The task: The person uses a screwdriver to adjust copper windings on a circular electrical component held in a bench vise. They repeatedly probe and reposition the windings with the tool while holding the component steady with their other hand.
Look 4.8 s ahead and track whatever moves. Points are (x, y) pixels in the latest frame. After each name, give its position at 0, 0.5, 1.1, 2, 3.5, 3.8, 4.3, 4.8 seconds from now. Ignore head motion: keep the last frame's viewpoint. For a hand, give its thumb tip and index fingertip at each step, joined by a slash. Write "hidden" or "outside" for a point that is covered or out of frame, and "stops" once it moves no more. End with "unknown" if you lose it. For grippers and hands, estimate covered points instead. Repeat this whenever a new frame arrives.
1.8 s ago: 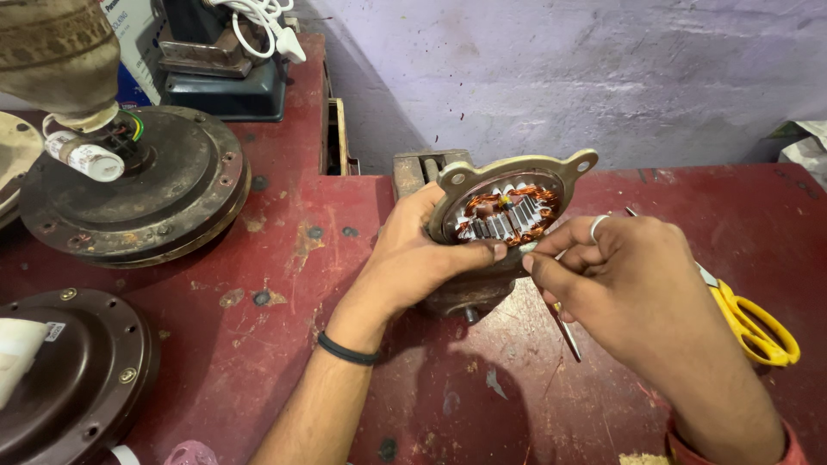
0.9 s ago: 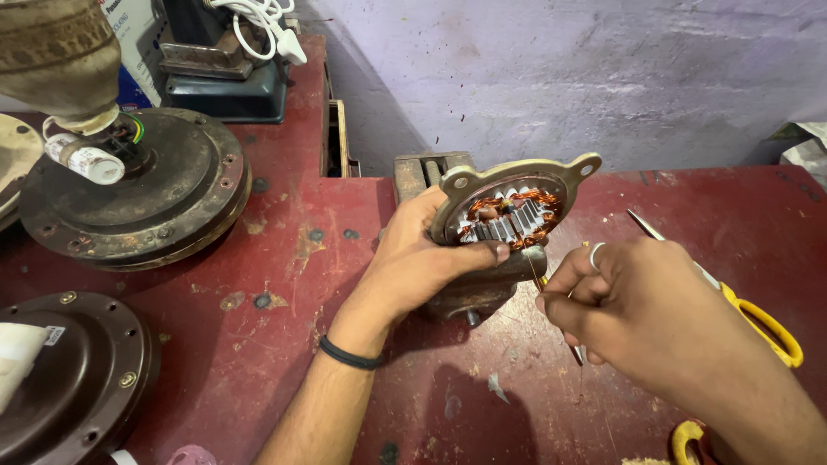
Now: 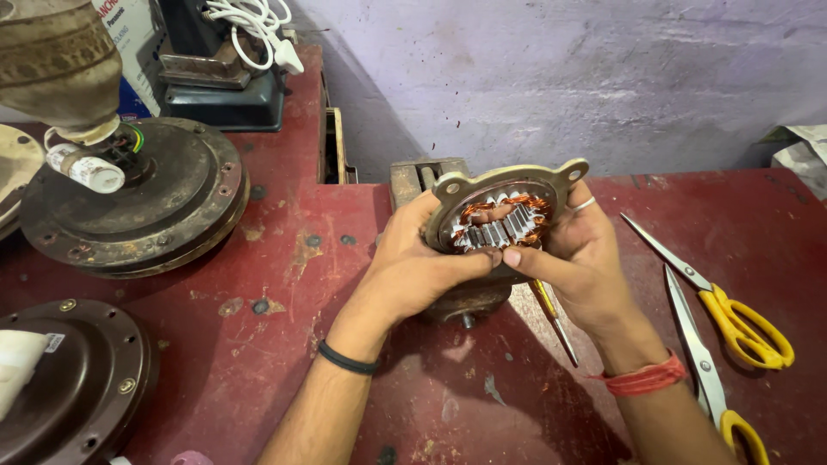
left hand: (492, 258)/(483, 209) (492, 256)/(486, 209) (508, 255)/(497, 206) (511, 251)/(488, 203) (492, 242)/(493, 207) (512, 258)/(495, 214) (490, 250)/(484, 208) (490, 252)/(480, 203)
right hand: (510, 251)/(528, 185) (510, 247)/(536, 192) (532, 286)/(541, 251) (580, 393)/(565, 389) (542, 240)/(543, 224) (523, 236)/(527, 229) (549, 261)/(559, 259) (527, 249)/(528, 239)

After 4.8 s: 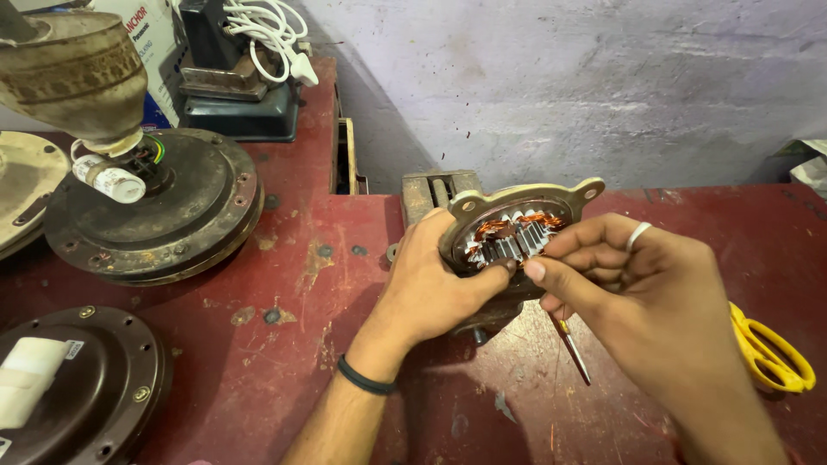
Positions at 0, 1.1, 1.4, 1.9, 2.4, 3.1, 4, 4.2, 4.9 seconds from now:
left hand: (505, 268)/(495, 219) (489, 274)/(500, 243) (486, 269)/(502, 241) (484, 268)/(495, 242) (488, 272)/(499, 240) (508, 265)/(500, 246) (500, 280)/(485, 249) (503, 273)/(500, 234) (504, 277)/(504, 231)
right hand: (541, 266)/(543, 256) (524, 250)/(530, 234) (520, 251)/(523, 238) (531, 291)/(528, 270) (521, 283)/(517, 259) (535, 288)/(542, 275) (527, 264)/(562, 288) (529, 266)/(558, 279) (562, 303)/(566, 304)

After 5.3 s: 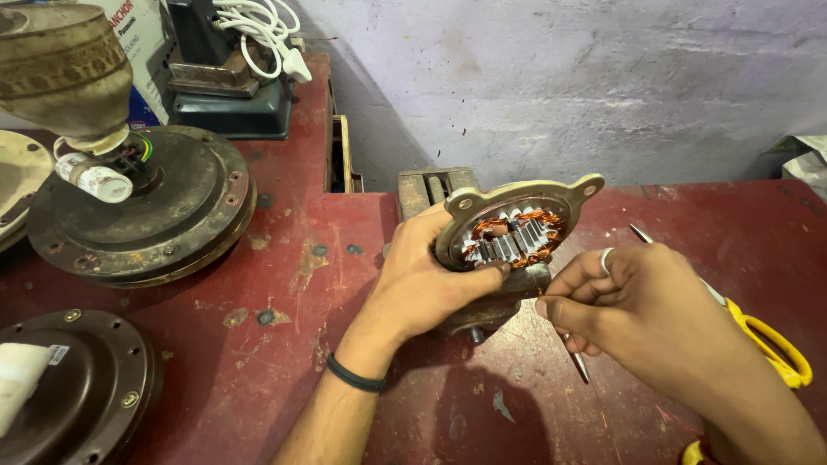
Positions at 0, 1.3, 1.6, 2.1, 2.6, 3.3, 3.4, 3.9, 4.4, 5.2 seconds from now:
left hand: (497, 272)/(498, 232) (509, 266)/(501, 216) (503, 270)/(503, 221) (521, 269)/(507, 214) (532, 265)/(504, 212) (517, 269)/(501, 215) (512, 262)/(502, 214) (505, 270)/(494, 213) (489, 265)/(483, 198) (491, 265)/(487, 198)
right hand: (552, 312)/(556, 310) (523, 266)/(557, 193) (522, 265)/(552, 198) (553, 330)/(573, 301) (532, 320)/(541, 339) (547, 323)/(557, 334) (553, 281)/(554, 283) (505, 244)/(507, 224) (532, 291)/(536, 276) (552, 268)/(557, 245)

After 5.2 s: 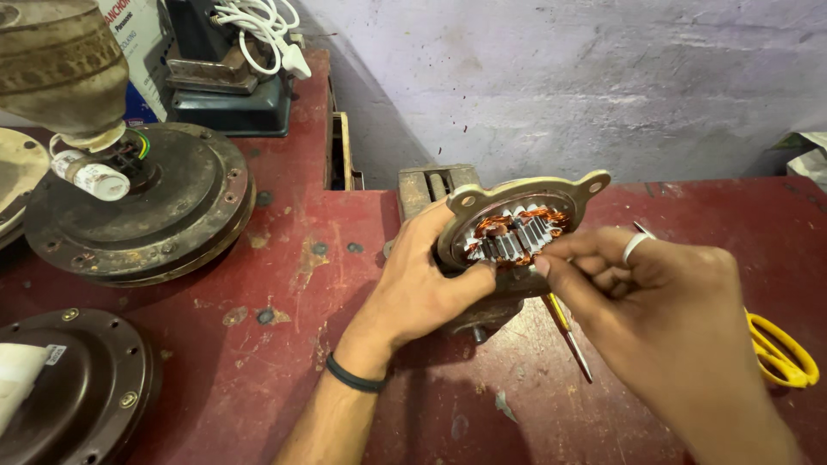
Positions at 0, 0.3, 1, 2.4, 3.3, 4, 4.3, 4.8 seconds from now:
round motor stator with copper windings: (516, 232) (514, 233) (512, 234) (516, 237) (511, 236) (517, 241) (513, 259) (519, 245)
left hand: (494, 265)/(489, 198) (500, 258)/(493, 209) (499, 248)/(495, 218) (487, 261)/(500, 220) (505, 267)/(503, 223) (507, 272)/(503, 222) (514, 286)/(499, 236) (519, 278)/(514, 240)
right hand: (556, 268)/(561, 245) (528, 248)/(537, 229) (523, 268)/(525, 244) (570, 284)/(595, 238) (518, 267)/(534, 198) (522, 268)/(539, 210) (521, 288)/(538, 231) (529, 281)/(536, 228)

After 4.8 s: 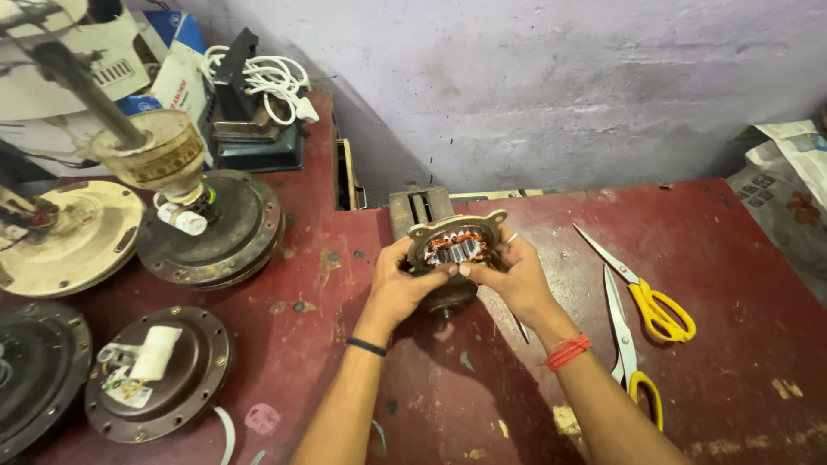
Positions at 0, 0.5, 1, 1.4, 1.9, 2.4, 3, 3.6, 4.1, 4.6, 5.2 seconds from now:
left hand: (452, 270)/(449, 244) (453, 284)/(448, 247) (449, 282)/(433, 242) (440, 279)/(409, 241) (441, 269)/(411, 229) (434, 267)/(411, 228) (428, 266)/(407, 232) (422, 267)/(399, 232) (422, 268)/(400, 234) (423, 269)/(401, 238) (422, 268)/(397, 232)
right hand: (463, 271)/(467, 233) (463, 274)/(460, 244) (462, 273)/(459, 245) (456, 272)/(457, 245) (458, 265)/(455, 223) (456, 264)/(452, 224) (455, 265)/(448, 223) (449, 264)/(439, 226) (452, 266)/(445, 238) stops

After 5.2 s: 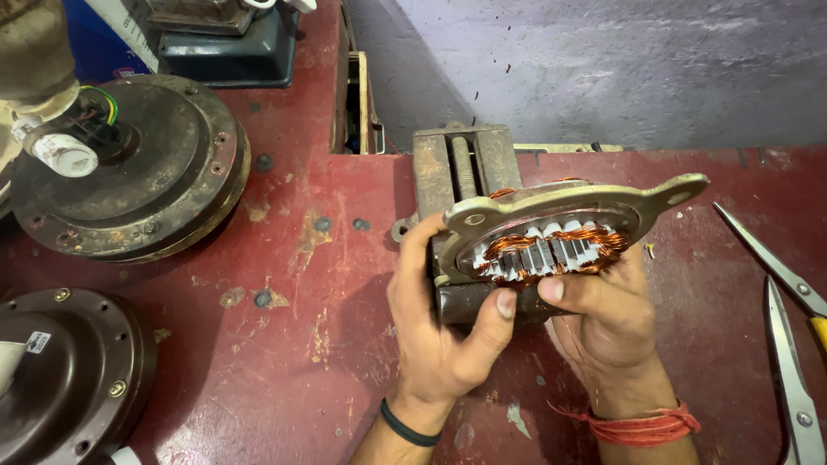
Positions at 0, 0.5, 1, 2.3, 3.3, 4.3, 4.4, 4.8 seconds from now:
left hand: (513, 289)/(466, 205) (522, 282)/(508, 201) (520, 282)/(502, 201) (520, 276)/(510, 212) (523, 279)/(515, 223) (538, 306)/(513, 204) (544, 305)/(513, 208) (547, 305)/(519, 221)
right hand: (555, 284)/(553, 214) (555, 281)/(551, 208) (557, 281)/(549, 218) (551, 279)/(533, 201) (600, 303)/(613, 290) (565, 303)/(569, 312) (579, 311)/(581, 319) (581, 336)/(620, 376)

